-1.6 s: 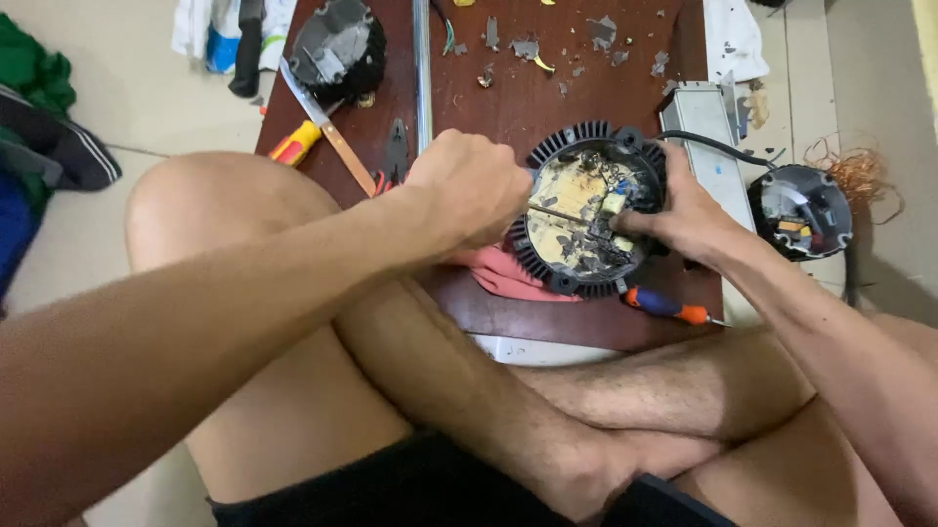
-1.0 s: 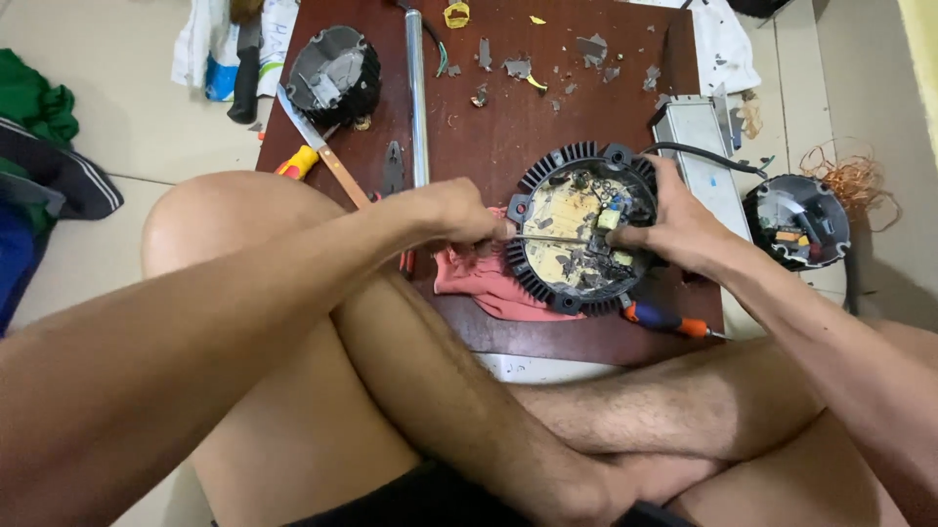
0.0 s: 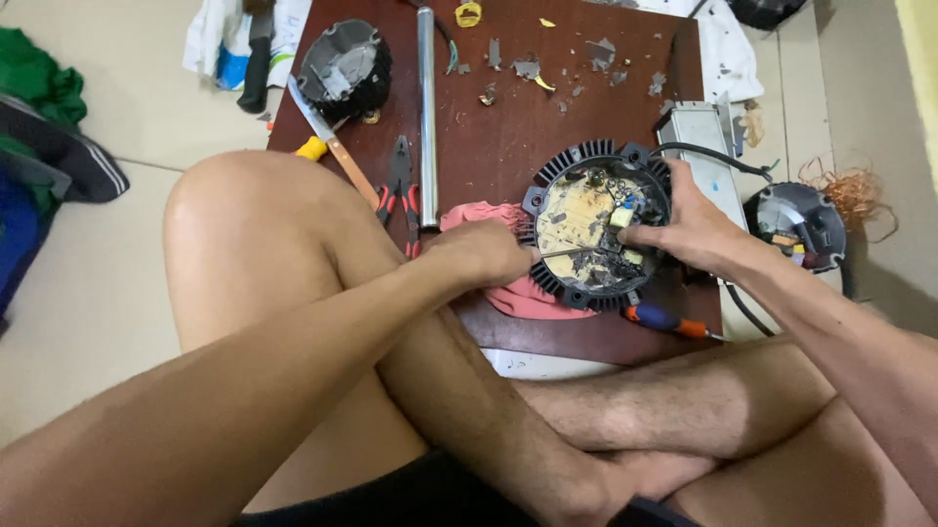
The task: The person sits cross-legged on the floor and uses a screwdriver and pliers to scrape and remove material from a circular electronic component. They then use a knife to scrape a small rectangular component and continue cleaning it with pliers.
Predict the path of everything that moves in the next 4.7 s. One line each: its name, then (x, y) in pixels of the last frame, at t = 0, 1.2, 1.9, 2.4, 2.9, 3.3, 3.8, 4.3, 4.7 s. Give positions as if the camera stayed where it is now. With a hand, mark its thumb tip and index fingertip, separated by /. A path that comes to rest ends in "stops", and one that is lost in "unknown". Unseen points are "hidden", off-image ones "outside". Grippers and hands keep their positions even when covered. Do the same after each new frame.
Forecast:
round black finned housing: (596, 225) (603, 223) (615, 222) (613, 225) (606, 220) (609, 219) (608, 218) (619, 212) (602, 215)
thin blue-handled screwdriver: (548, 255) (548, 241) (557, 229) (570, 203) (555, 207) (563, 235) (574, 229) (568, 234) (540, 261)
left hand: (534, 255)/(498, 260) (522, 256)/(531, 264) (528, 237)/(529, 246) (523, 193)/(541, 190) (519, 202)/(526, 208) (526, 228)/(521, 229) (525, 234)/(525, 239) (541, 243)/(534, 250) (519, 287)/(533, 271)
right hand: (613, 227)/(649, 165) (600, 234)/(675, 183) (621, 229)/(677, 185) (638, 241)/(664, 167) (627, 222)/(660, 168) (629, 219)/(660, 168) (631, 218)/(663, 165) (624, 217)/(667, 162) (624, 228)/(680, 151)

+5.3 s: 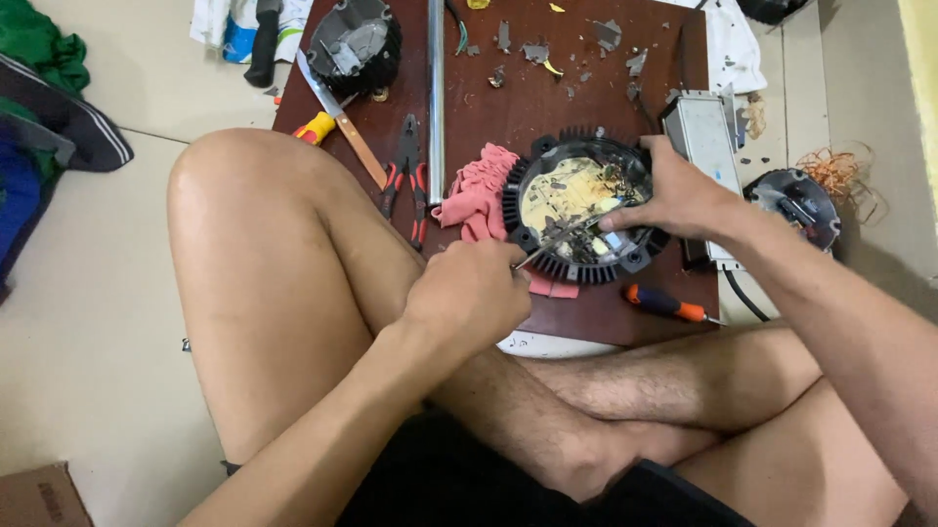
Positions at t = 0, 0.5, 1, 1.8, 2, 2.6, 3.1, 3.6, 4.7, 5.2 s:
round black finned housing: (582, 206) (581, 224) (582, 225) (579, 226) (579, 217) (578, 213) (574, 209) (574, 213) (610, 224) (608, 227)
thin blue-handled screwdriver: (533, 255) (538, 268) (539, 267) (535, 274) (534, 271) (536, 257) (538, 249) (535, 252) (493, 162) (525, 151)
red and black pliers: (406, 170) (406, 170) (406, 170) (406, 170) (406, 170) (406, 170) (406, 170) (406, 170) (406, 170) (465, 162)
left hand: (512, 278)/(522, 279) (512, 287)/(528, 282) (510, 284)/(525, 285) (511, 289)/(524, 293) (507, 285)/(519, 296) (512, 272)/(520, 273) (507, 260)/(516, 272) (507, 264)/(518, 275) (454, 198)/(442, 193) (411, 202)/(380, 182)
right hand: (600, 224)/(644, 145) (596, 245)/(653, 160) (595, 245)/(653, 160) (593, 234)/(652, 167) (588, 210)/(654, 170) (588, 197)/(653, 176) (581, 196)/(645, 175) (584, 196)/(647, 174) (717, 219)/(690, 243) (629, 247)/(659, 249)

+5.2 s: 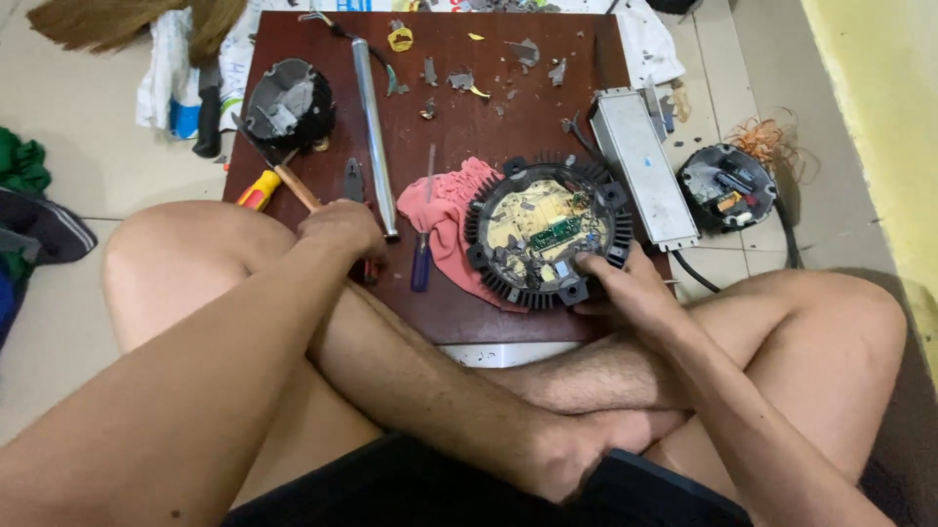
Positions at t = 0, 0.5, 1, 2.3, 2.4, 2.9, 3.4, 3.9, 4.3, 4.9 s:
round black finned housing: (548, 231) (544, 233) (551, 234) (538, 247) (538, 250) (540, 255) (536, 259) stops
red and black pliers: (355, 205) (404, 185) (535, 225) (563, 254) (551, 252) (538, 251) (535, 258) (558, 270) (537, 262) (519, 233)
small rectangular circuit board: (555, 234) (555, 234) (555, 234) (549, 240) (544, 242) (538, 243) (538, 248) (540, 248) (534, 250) (527, 251)
left hand: (365, 238)/(333, 224) (388, 205)/(383, 192) (493, 221)/(470, 206) (490, 279)/(467, 296) (472, 278)/(461, 292) (469, 281)/(467, 290) (461, 283)/(457, 290) (499, 290)/(478, 275) (479, 295)/(456, 263) (474, 227)/(456, 205)
right hand: (566, 249)/(605, 243) (575, 259)/(610, 237) (586, 251)/(621, 235) (602, 192)/(599, 232) (597, 188)/(601, 232) (576, 186)/(591, 225) (582, 193)/(592, 230) (604, 211)/(608, 235) (598, 216)/(604, 233) (595, 219)/(588, 234)

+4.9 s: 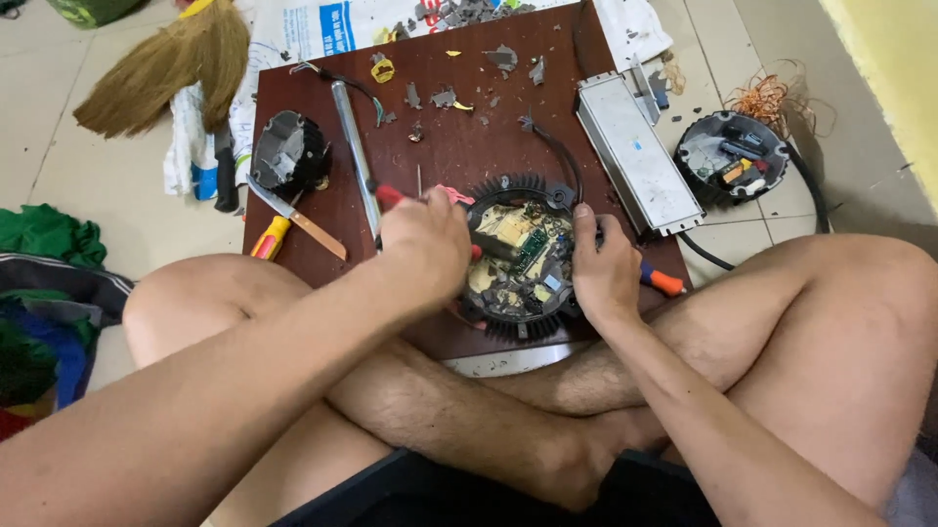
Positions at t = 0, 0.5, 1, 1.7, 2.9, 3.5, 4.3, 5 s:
red and black pliers: (472, 242) (501, 249) (471, 290) (484, 259) hidden (473, 279) (454, 239) (453, 232)
small rectangular circuit board: (531, 250) (533, 250) (534, 253) (517, 237) (525, 239) (521, 258) (509, 237) (504, 236)
left hand: (461, 236)/(445, 217) (485, 251)/(468, 234) (489, 266)/(471, 259) (452, 273)/(443, 273) (455, 279)/(446, 276) (499, 266)/(496, 288) (438, 238)/(421, 221) (434, 236)/(428, 204)
right hand: (578, 210)/(583, 225) (572, 205)/(590, 220) (570, 205)/(593, 219) (545, 178)/(577, 185) (534, 188)/(553, 188) (526, 189)/(539, 191) (511, 186)/(535, 188) (518, 183)/(543, 180)

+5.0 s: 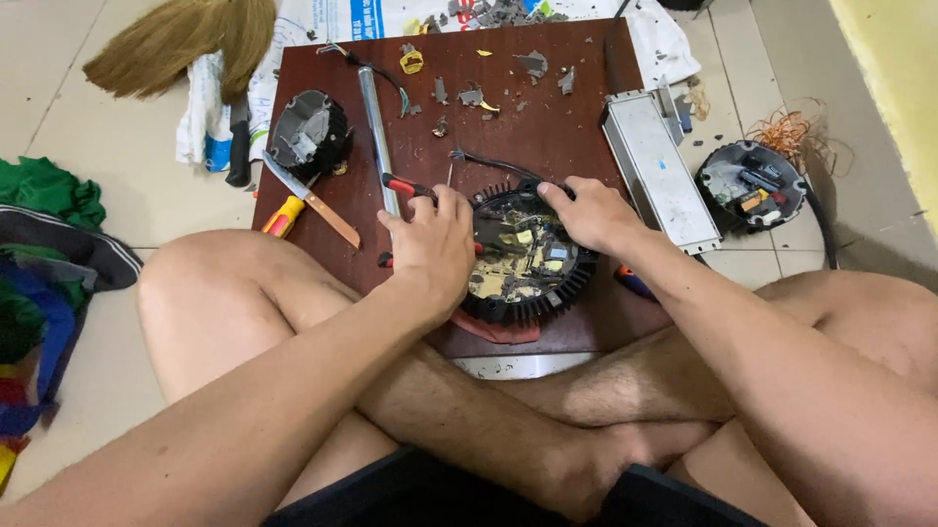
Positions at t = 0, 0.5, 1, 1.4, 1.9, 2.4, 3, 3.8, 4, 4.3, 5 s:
round black finned housing: (525, 253) (523, 266) (529, 273) (518, 268) (503, 273) (525, 264) (582, 115) stops
red and black pliers: (473, 228) (498, 238) (493, 249) (466, 254) (377, 203) (425, 222) (429, 222) (392, 239) stops
wooden-handled knife: (309, 198) (309, 198) (309, 198) (309, 198) (309, 198) (309, 198) (309, 198) (309, 198) (309, 198) (295, 192) (493, 246)
small rectangular circuit board: (525, 237) (534, 218) (551, 214) (541, 216) (545, 232) (562, 300) (541, 268) (553, 224) (551, 261) (558, 275) (563, 265)
left hand: (456, 229)/(452, 197) (491, 250)/(466, 246) (473, 253)/(459, 254) (450, 259)/(443, 235) (402, 213)/(393, 220) (470, 237)/(441, 234) (435, 240)/(414, 238) (372, 207)/(348, 200) (364, 214)/(353, 210) (344, 208)/(320, 198) (482, 259)/(479, 259)
right hand: (544, 187)/(566, 186) (550, 196)/(568, 198) (585, 204)/(588, 214) (539, 235)/(553, 195) (529, 236)/(553, 234) (542, 307)/(557, 308) (525, 266)/(524, 263) (541, 242)/(541, 217) (542, 281)/(550, 238) (548, 290)/(567, 262) (564, 282)/(583, 273)

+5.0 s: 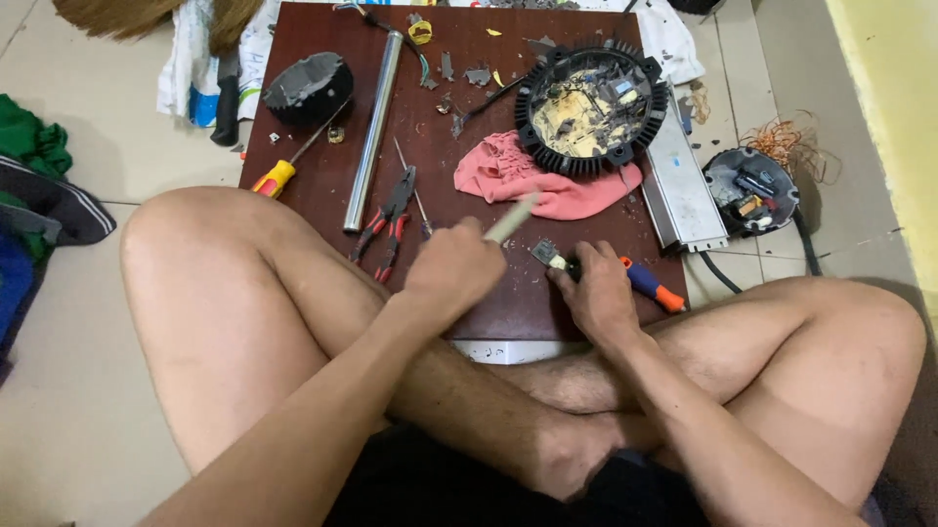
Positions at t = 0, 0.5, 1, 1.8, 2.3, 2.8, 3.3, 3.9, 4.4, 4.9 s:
wooden-handled knife: (498, 230) (475, 255) (489, 265) (465, 253) (460, 238) (453, 233) (448, 247) (449, 249) (469, 245) (457, 237)
left hand: (482, 244)/(475, 244) (490, 249)/(495, 248) (498, 267)/(498, 272) (488, 254)/(477, 251) (488, 237)/(486, 245) (476, 237)/(477, 247) (475, 248)/(474, 260) (477, 251)/(475, 263) (508, 258)/(503, 264) (495, 252)/(493, 259)
right hand: (554, 274)/(572, 267) (557, 267)/(579, 265) (557, 266)/(578, 265) (562, 273)/(572, 269) (559, 272)/(562, 265) (564, 266)/(555, 251) (544, 269)/(547, 243) (546, 273)/(555, 262) stops

